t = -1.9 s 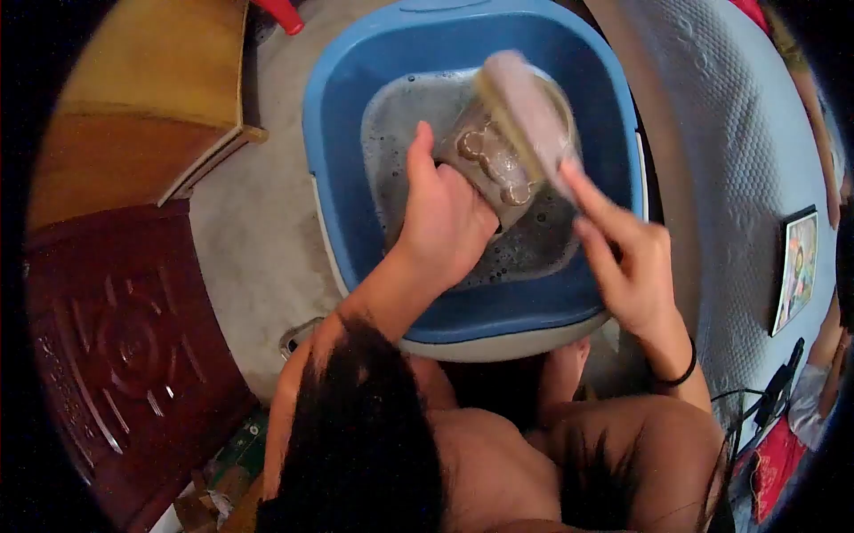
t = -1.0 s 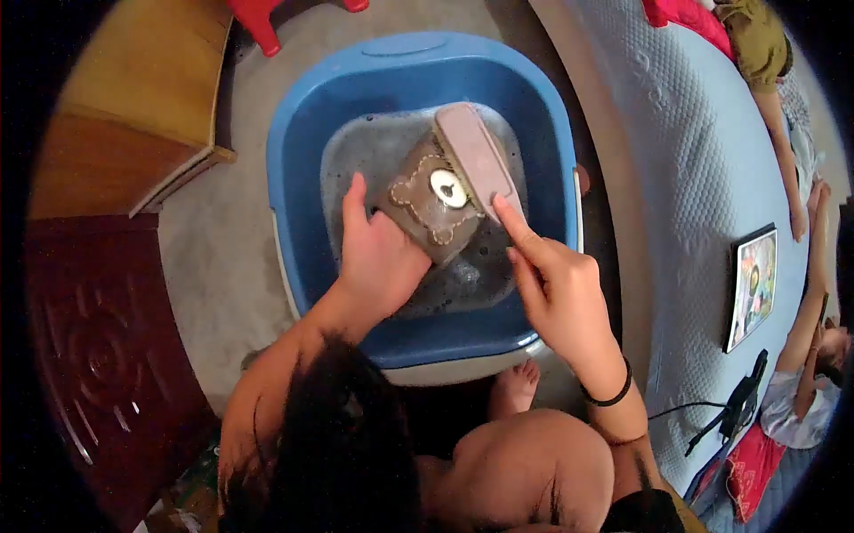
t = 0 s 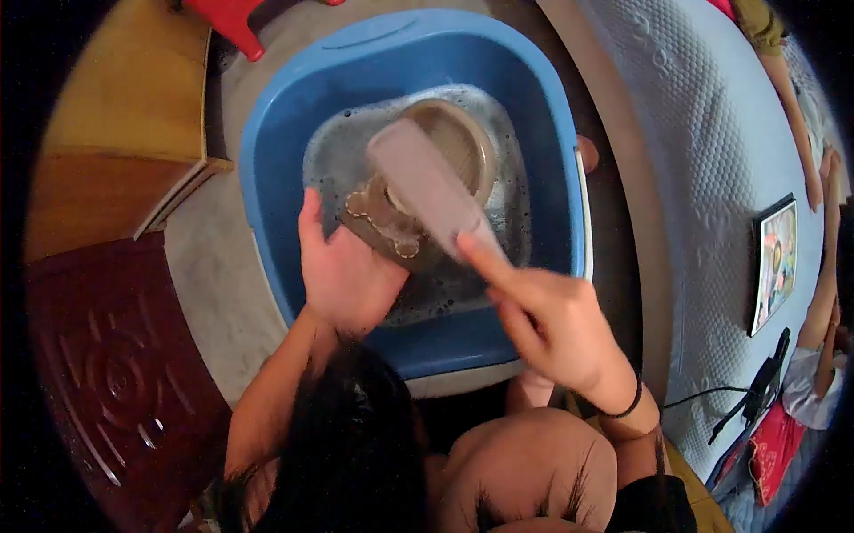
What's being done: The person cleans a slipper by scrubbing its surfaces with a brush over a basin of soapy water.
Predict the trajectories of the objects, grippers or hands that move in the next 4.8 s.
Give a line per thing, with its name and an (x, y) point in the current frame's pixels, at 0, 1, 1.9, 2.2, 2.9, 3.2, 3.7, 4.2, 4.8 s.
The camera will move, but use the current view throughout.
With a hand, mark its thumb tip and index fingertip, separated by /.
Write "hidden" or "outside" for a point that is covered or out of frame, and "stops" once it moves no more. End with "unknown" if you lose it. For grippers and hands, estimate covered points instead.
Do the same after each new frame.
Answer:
brown slipper with bear face: (398, 213) (397, 181) (413, 194) (417, 193) (409, 197) (436, 207) (457, 186) (465, 196) (446, 186)
pink long-handled scrub brush: (454, 223) (426, 236) (482, 181) (439, 235) (425, 262) (447, 253) (499, 219) (488, 234) (477, 243)
left hand: (313, 185)/(410, 158) (286, 181)/(384, 152) (343, 174)/(418, 153) (332, 183)/(405, 164) (322, 181)/(407, 164) (319, 192)/(422, 179) (403, 137)/(461, 144) (369, 184)/(447, 168) (347, 177)/(430, 148)
right hand: (512, 295)/(475, 239) (477, 305)/(444, 252) (509, 259)/(491, 202) (486, 298)/(459, 244) (490, 309)/(451, 246) (489, 314)/(474, 217) (510, 242)/(528, 173) (486, 259)/(509, 178) (497, 253)/(498, 175)

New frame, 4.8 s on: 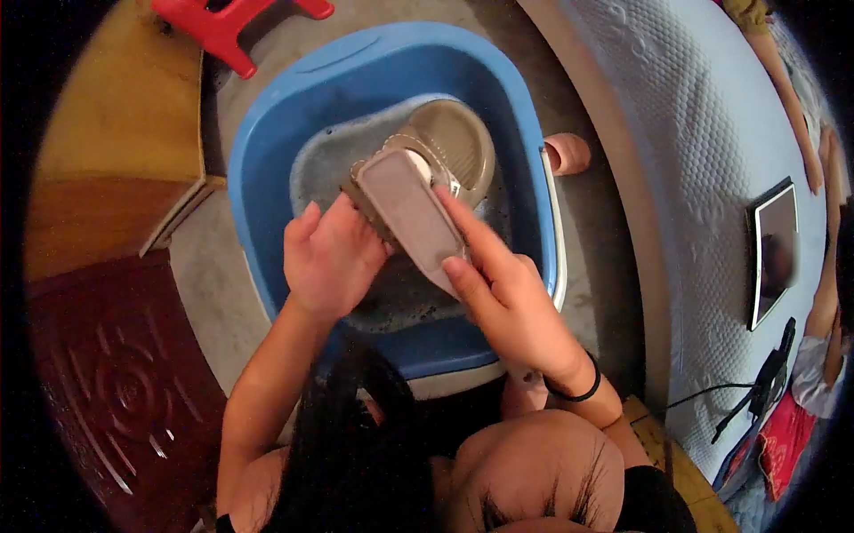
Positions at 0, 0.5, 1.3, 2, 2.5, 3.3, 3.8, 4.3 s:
pink long-handled scrub brush: (438, 253) (439, 255) (428, 255) (434, 246) (425, 266) (426, 272) (463, 234) (526, 216)
left hand: (309, 200)/(394, 163) (308, 200)/(386, 169) (315, 192)/(388, 168) (322, 197)/(392, 176) (327, 196)/(390, 180) (330, 198)/(390, 180) (332, 192)/(393, 168) (352, 192)/(411, 169)
right hand: (457, 262)/(456, 185) (441, 295)/(442, 190) (439, 296)/(445, 192) (438, 293)/(434, 197) (440, 302)/(427, 209) (447, 304)/(427, 207) (462, 272)/(470, 173) (498, 238)/(554, 153)

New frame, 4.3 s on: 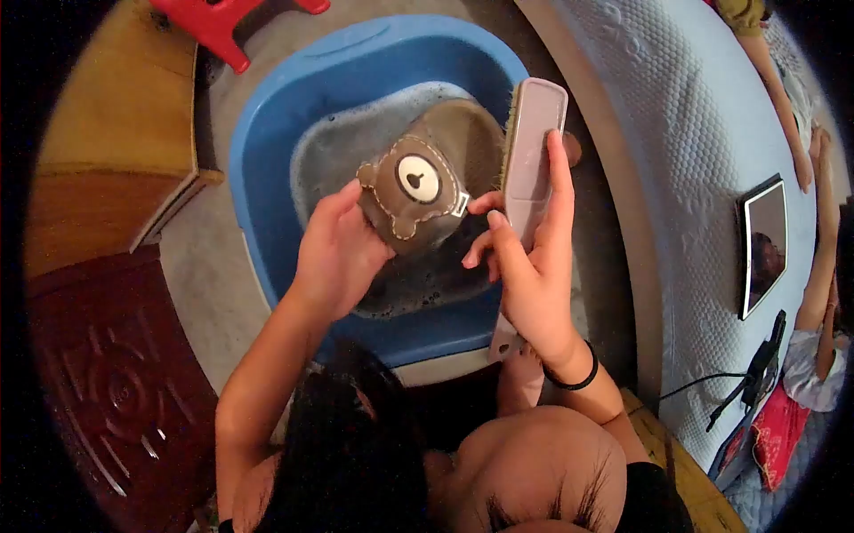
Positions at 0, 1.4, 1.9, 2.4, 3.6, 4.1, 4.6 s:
brown slipper with bear face: (408, 197) (386, 259) (382, 261) (379, 262) (383, 251) (341, 252) (379, 254)
pink long-handled scrub brush: (526, 200) (477, 228) (470, 230) (468, 232) (480, 210) (386, 199) (389, 232)
right hand: (499, 221)/(552, 141) (453, 247)/(475, 158) (453, 247)/(469, 162) (447, 252)/(464, 162) (455, 236)/(465, 131) (404, 242)/(350, 129) (470, 248)/(343, 192)

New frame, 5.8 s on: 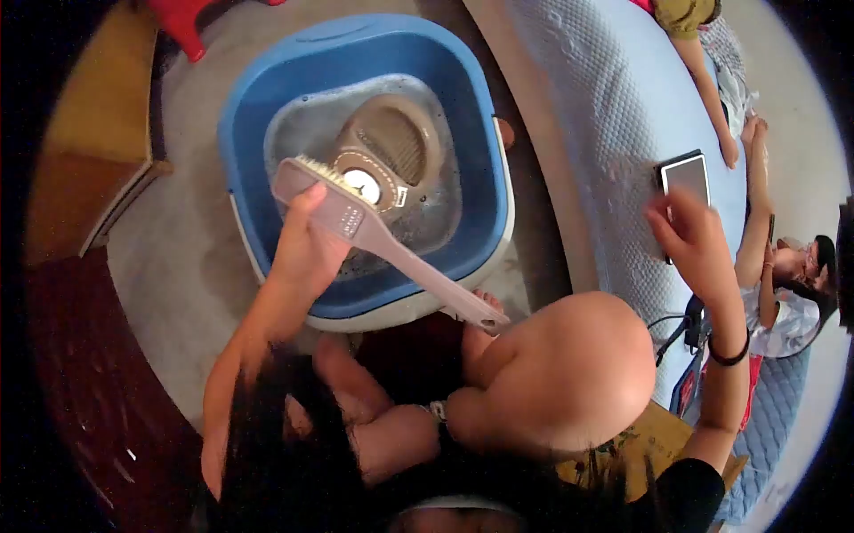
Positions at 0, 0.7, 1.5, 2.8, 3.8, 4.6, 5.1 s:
brown slipper with bear face: (358, 184) (357, 177) (353, 189) (381, 183) (393, 240) (400, 247) (396, 235)
pink long-handled scrub brush: (374, 236) (361, 236) (374, 229) (419, 211) (430, 205) (441, 215) (470, 193)
left hand: (312, 189)/(342, 169) (294, 183)/(323, 168) (302, 181)/(335, 157) (344, 160)/(383, 166) (374, 206)/(397, 211) (418, 251)/(418, 232) (422, 265)/(419, 239)
right hand: (656, 218)/(654, 208) (539, 307)/(532, 308) (337, 109)/(335, 70) (442, 226)/(387, 200) (439, 223)/(398, 193) (445, 233)/(412, 206) (477, 207)/(442, 194)

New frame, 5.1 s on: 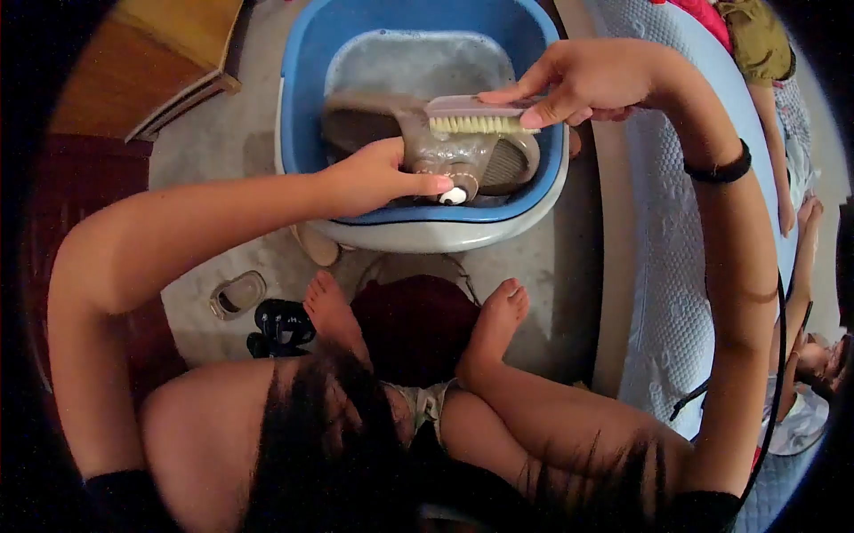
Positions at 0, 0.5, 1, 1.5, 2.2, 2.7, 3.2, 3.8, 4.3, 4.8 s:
brown slipper with bear face: (432, 149) (432, 142) (434, 142) (431, 146) (429, 144) (432, 140) (440, 123) (436, 144) (452, 168) (452, 168)
pink long-handled scrub brush: (523, 111) (478, 104) (448, 112) (430, 118) (513, 127) (502, 114) (500, 71) (494, 100) (518, 99) (518, 99)
left hand: (451, 183)/(456, 168) (451, 195)/(449, 173) (447, 196)/(436, 176) (443, 199)/(442, 176) (459, 157)/(464, 150) (488, 155)/(483, 126) (481, 129)/(483, 103) (462, 121)/(465, 123) (249, 87)/(254, 85) (338, 117)/(352, 123)
right hand: (527, 122)/(492, 110) (474, 119)/(444, 100) (443, 125)/(416, 99) (423, 134)/(395, 103) (522, 151)/(492, 118) (512, 137)/(479, 94) (504, 95)/(485, 55) (493, 113)/(472, 68) (614, 66)/(615, 56) (537, 97)/(506, 93)

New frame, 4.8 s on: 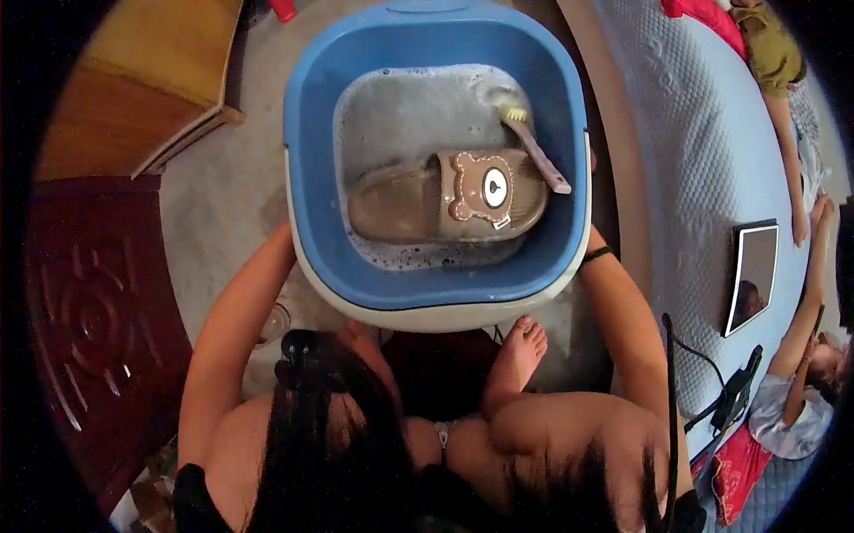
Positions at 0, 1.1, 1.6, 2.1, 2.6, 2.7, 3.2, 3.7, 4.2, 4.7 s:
brown slipper with bear face: (450, 196) (450, 196) (450, 196) (450, 196) (470, 227) (477, 218) (472, 154) (483, 215) (474, 193) (485, 207)
pink long-handled scrub brush: (535, 149) (535, 149) (535, 149) (545, 165) (538, 141) (553, 136) (546, 159) (526, 162) (509, 209) (567, 183)
blue plastic basin: (436, 163) (461, 183) stops
left hand: (348, 171)/(363, 173) (371, 182)/(384, 184) (347, 166)/(355, 168) (466, 224)/(450, 188) (501, 231)/(508, 212) (506, 217)/(510, 197) (476, 117)/(500, 121) (477, 162)/(498, 165) (472, 174)/(490, 171) (481, 174)/(504, 171)
right hand: (554, 142)/(521, 137) (547, 177)/(529, 168) (575, 161)/(567, 153) (537, 172)/(539, 165) (549, 154)/(534, 100) (572, 161)/(557, 112) (585, 236)/(562, 176) (562, 227)/(534, 167) (546, 278)/(522, 210) (587, 249)/(572, 190)

